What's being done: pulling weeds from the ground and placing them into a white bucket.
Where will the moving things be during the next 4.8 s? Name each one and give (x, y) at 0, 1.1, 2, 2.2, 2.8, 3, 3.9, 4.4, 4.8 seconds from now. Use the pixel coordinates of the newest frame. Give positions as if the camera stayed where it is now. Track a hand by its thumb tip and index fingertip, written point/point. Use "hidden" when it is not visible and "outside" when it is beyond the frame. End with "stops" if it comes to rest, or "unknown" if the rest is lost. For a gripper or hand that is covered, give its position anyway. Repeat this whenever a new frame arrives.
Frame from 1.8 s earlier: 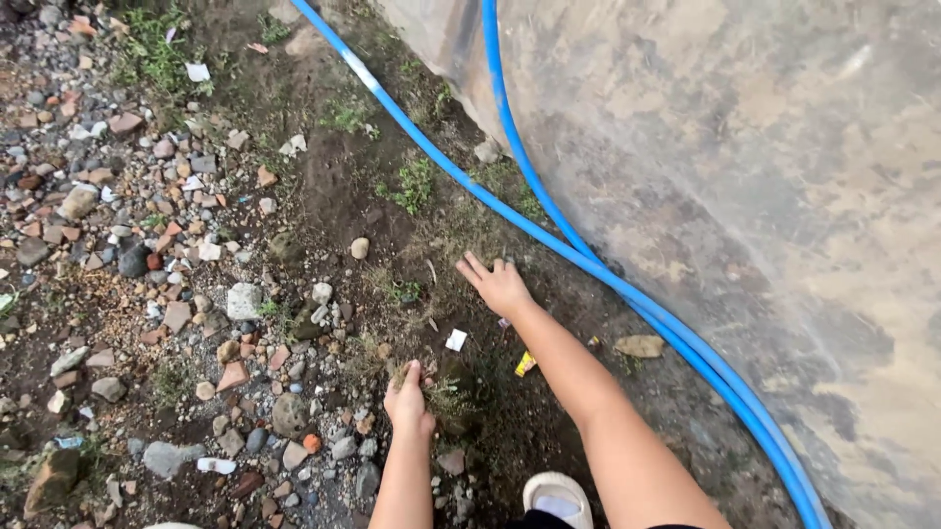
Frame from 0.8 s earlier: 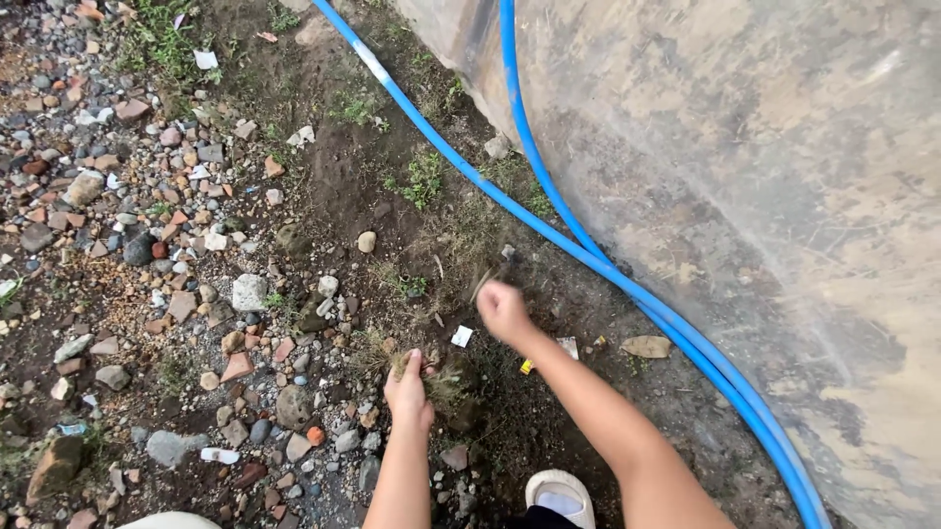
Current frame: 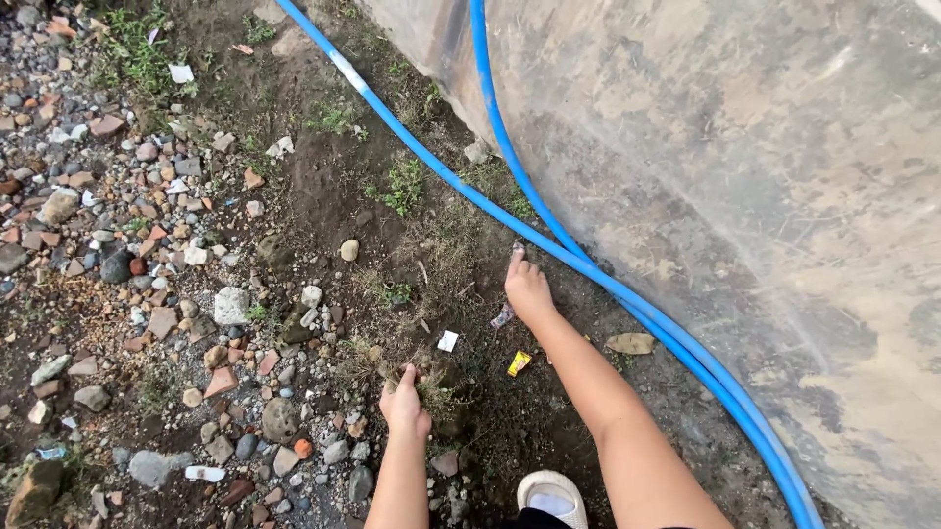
large clump of dry weeds: (423, 388) (409, 377) (408, 369) (402, 368) (410, 370) (413, 371) (476, 388) (538, 439) (504, 473)
yellow candy wrapper: (519, 363) (519, 363) hidden hidden hidden (539, 358) hidden hidden (530, 457)
left hand: (408, 368)/(408, 367) (400, 367)/(396, 365) (399, 364)/(395, 362) (392, 366)/(387, 362) (405, 370)/(402, 369) (409, 369)/(406, 368) (470, 386)/(465, 383) (537, 407)/(536, 410) (501, 457)/(497, 439)
right hand: (519, 277)/(519, 248) (519, 331)/(503, 305) (509, 365)/(512, 363) (518, 354)/(520, 351) (509, 396)/(530, 365) (508, 397)/(526, 374) (525, 399)/(532, 397) (560, 413)/(562, 413) (535, 481)/(524, 469)

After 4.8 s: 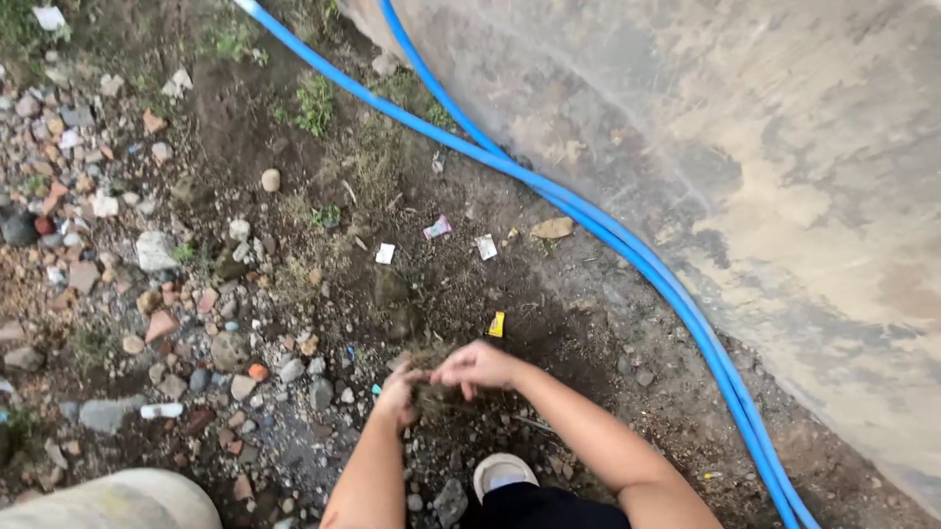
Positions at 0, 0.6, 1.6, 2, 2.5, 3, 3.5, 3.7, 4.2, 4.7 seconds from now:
large clump of dry weeds: (426, 379) (385, 368) (321, 301) outside hidden hidden hidden hidden hidden hidden
left hand: (420, 365)/(419, 352) (368, 367)/(351, 355) (320, 306)/(304, 285) outside outside (82, 466)/(39, 454) (241, 418)/(227, 393) (264, 410)/(253, 387) (334, 371)/(332, 356) (410, 362)/(388, 354)
right hand: (445, 375)/(437, 368) (452, 323)/(452, 315) (360, 300)/(352, 292) outside (212, 428)/(206, 413) (382, 362)/(391, 339) (388, 362)/(392, 355) (394, 356)/(395, 350) (403, 339)/(401, 339) (444, 312)/(445, 314)

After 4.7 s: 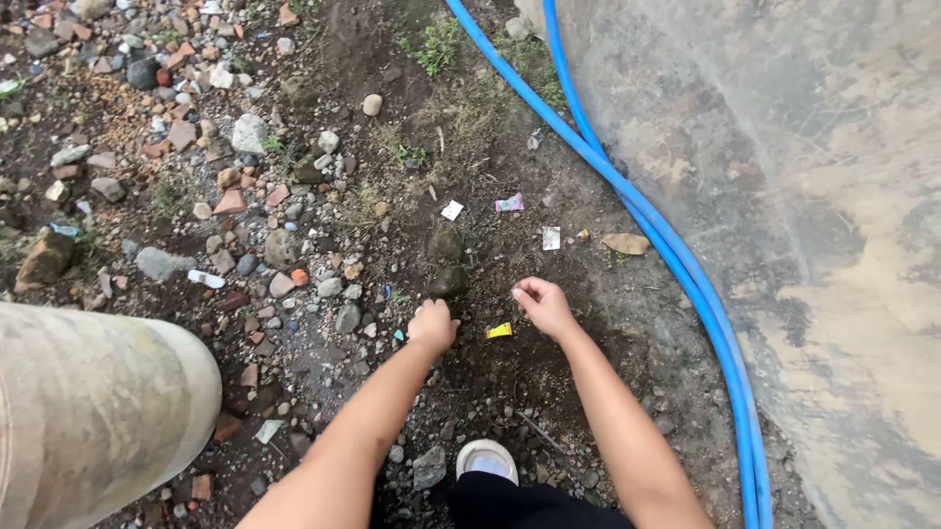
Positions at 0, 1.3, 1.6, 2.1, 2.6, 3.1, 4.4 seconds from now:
white plastic bucket: (91, 411) (91, 411) (91, 411) (91, 411) (91, 411) (91, 411) outside
small wisp of dry weeds: hidden (470, 313) (487, 309) (488, 310) (455, 302) (382, 264) hidden
left hand: (459, 327)/(441, 311) (467, 313)/(466, 313) (486, 310)/(484, 308) (492, 310)/(491, 308) (453, 301)/(452, 300) (381, 277)/(379, 262) outside
right hand: (511, 292)/(511, 294) (483, 313)/(486, 317) (497, 296)/(501, 305) (578, 337)/(566, 317) (542, 325)/(541, 319) (387, 290)/(378, 265) (45, 316)/(64, 279)

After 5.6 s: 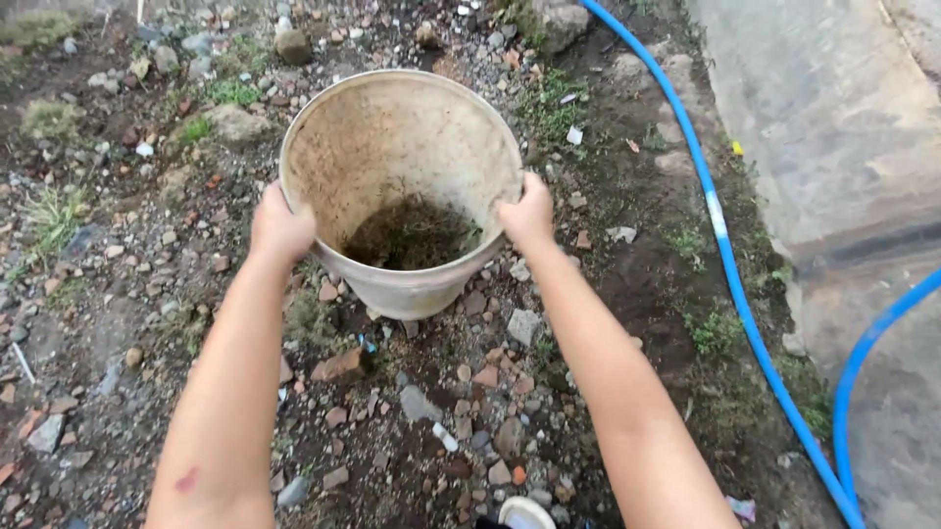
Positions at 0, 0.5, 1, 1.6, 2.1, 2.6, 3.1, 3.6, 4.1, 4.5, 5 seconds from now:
white plastic bucket: (400, 191) (417, 223) stops
left hand: (306, 203)/(289, 184) (410, 182)/(404, 163) (642, 216)/(656, 205) (647, 376)/(661, 373) (624, 347)/(637, 345) (582, 397)/(594, 402) (577, 393)/(588, 398) (579, 423)/(592, 430) (569, 427)/(569, 422) (581, 424)/(591, 425) (600, 387)/(598, 384)
right hand: (498, 197)/(504, 179) (445, 178)/(458, 154) (659, 251)/(673, 240) (638, 455)/(644, 446) (580, 454)/(583, 454) (552, 449)/(556, 428) (571, 459)/(578, 462) (617, 454)/(613, 457) (711, 522)/outside (626, 451)/(629, 429) (623, 462)/(623, 455)

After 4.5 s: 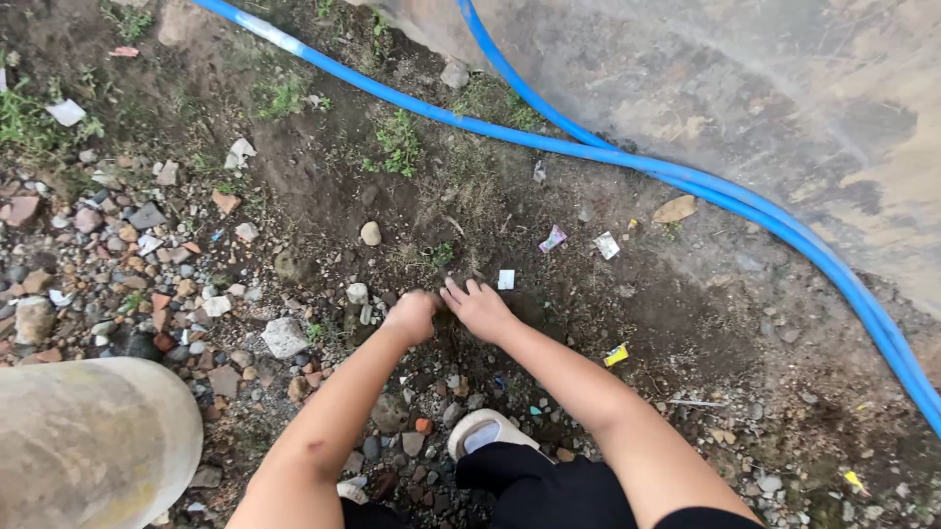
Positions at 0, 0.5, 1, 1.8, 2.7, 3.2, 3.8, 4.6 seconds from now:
bunch of green weeds: hidden hidden hidden hidden (442, 239) (397, 263) (369, 298) (378, 297)
left hand: (425, 325)/(432, 312) (397, 294)/(394, 293) (404, 290)/(409, 278) (421, 268)/(427, 265) (436, 253)/(430, 248) (380, 252)/(388, 251) (348, 282)/(356, 280) (351, 261)/(364, 273)
right hand: (463, 307)/(446, 290) (475, 298)/(470, 292) (493, 265)/(493, 252) (466, 273)/(469, 275) (439, 249)/(430, 242) (415, 232)/(394, 217) (409, 173)/(408, 152) (383, 270)/(393, 286)

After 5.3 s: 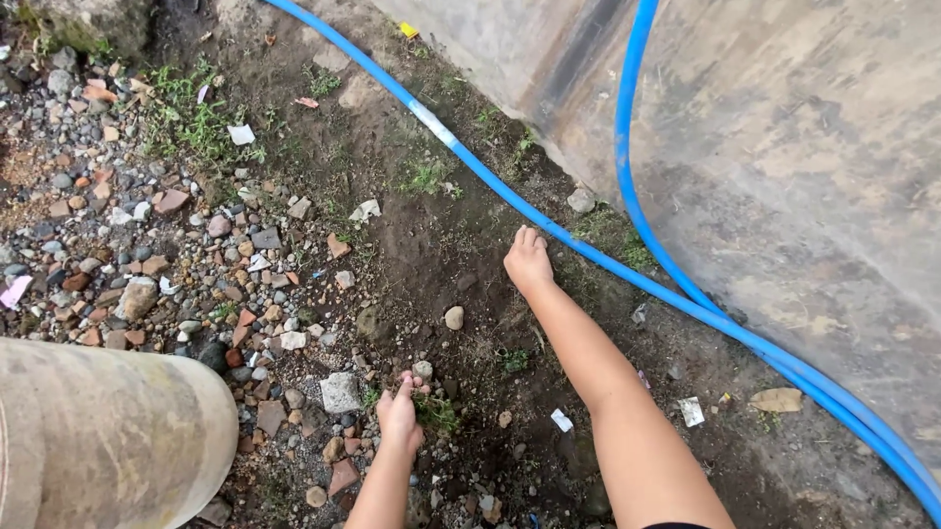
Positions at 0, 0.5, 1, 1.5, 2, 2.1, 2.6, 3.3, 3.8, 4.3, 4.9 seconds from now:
bunch of green weeds: (429, 407) (434, 409) (448, 424) (450, 427) (449, 427) (449, 428) (451, 427) (523, 377) (460, 393) (141, 505) hidden
left hand: (407, 376)/(409, 373) (415, 375)/(416, 372) (429, 389)/(431, 384) (434, 391)/(436, 387) (429, 394)/(430, 388) (428, 395)/(431, 389) (433, 391)/(435, 385) (515, 351)/(523, 350) (450, 339)/(448, 335) (42, 448)/(40, 415) outside
right hand: (521, 255)/(527, 240) (509, 252)/(512, 251) (598, 257)/(594, 237) (584, 250)/(596, 257) (598, 251)/(606, 262) (599, 251)/(606, 261) (593, 254)/(603, 265) (514, 389)/(528, 367) (463, 376)/(461, 366) outside/(68, 443) outside

